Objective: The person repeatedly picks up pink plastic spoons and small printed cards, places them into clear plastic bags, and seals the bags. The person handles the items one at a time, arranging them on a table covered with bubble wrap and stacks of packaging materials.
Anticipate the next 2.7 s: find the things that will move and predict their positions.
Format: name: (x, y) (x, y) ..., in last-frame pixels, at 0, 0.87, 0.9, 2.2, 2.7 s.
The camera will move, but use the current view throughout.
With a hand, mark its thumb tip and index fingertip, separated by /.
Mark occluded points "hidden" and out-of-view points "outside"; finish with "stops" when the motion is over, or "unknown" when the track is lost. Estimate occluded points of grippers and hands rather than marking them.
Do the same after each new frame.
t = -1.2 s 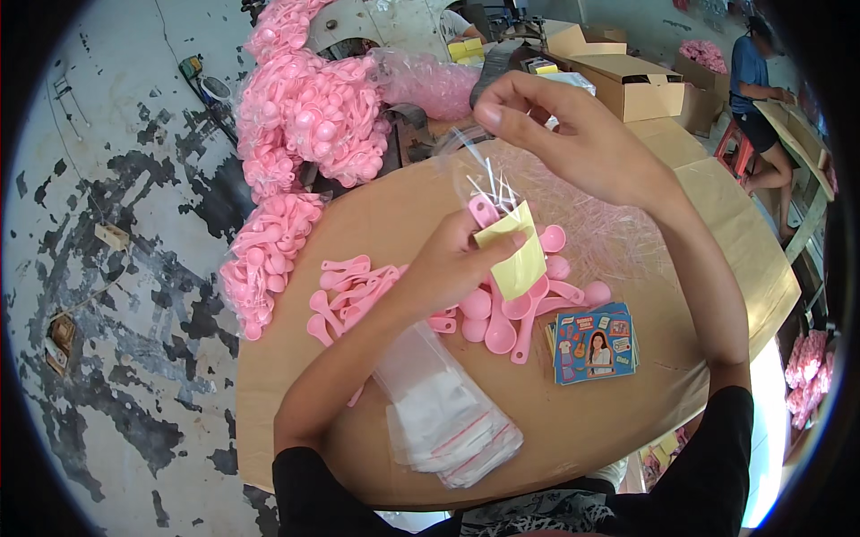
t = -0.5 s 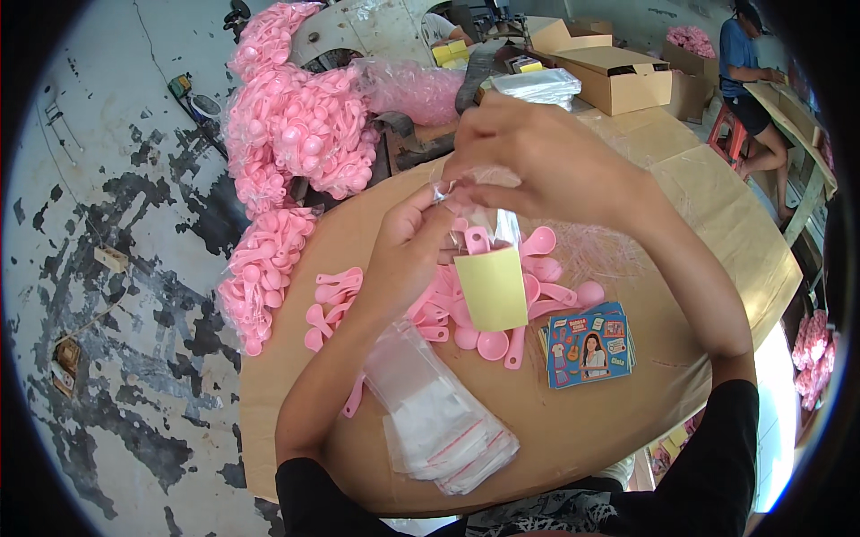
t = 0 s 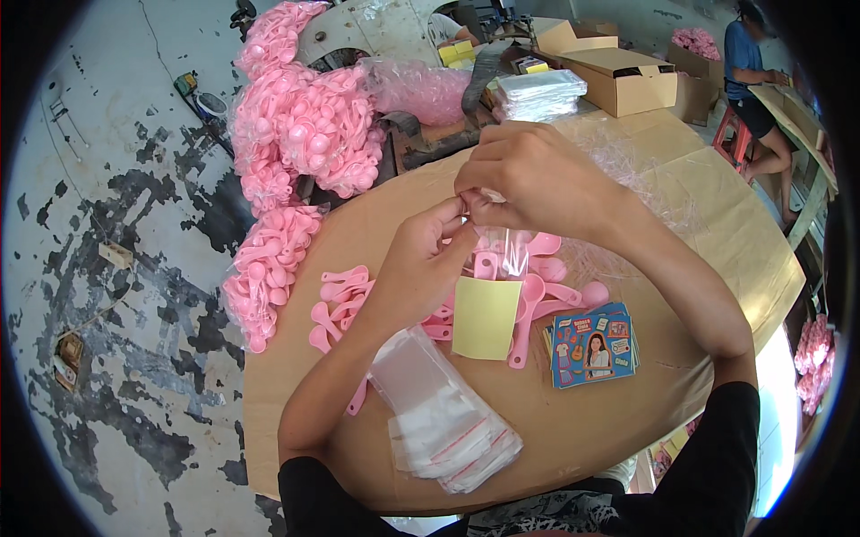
clear plastic bag with yellow card and pink spoon: (486, 295) (468, 253) (470, 253) (460, 226) (475, 234)
left hand: (480, 224)/(491, 206) (432, 177)/(447, 167) (430, 175)/(443, 161) (410, 179)/(431, 163) (430, 205)/(436, 203)
right hand: (476, 202)/(483, 191) (504, 178)/(490, 168) (488, 197)/(478, 186) (501, 166)/(471, 173) (506, 174)/(490, 185)

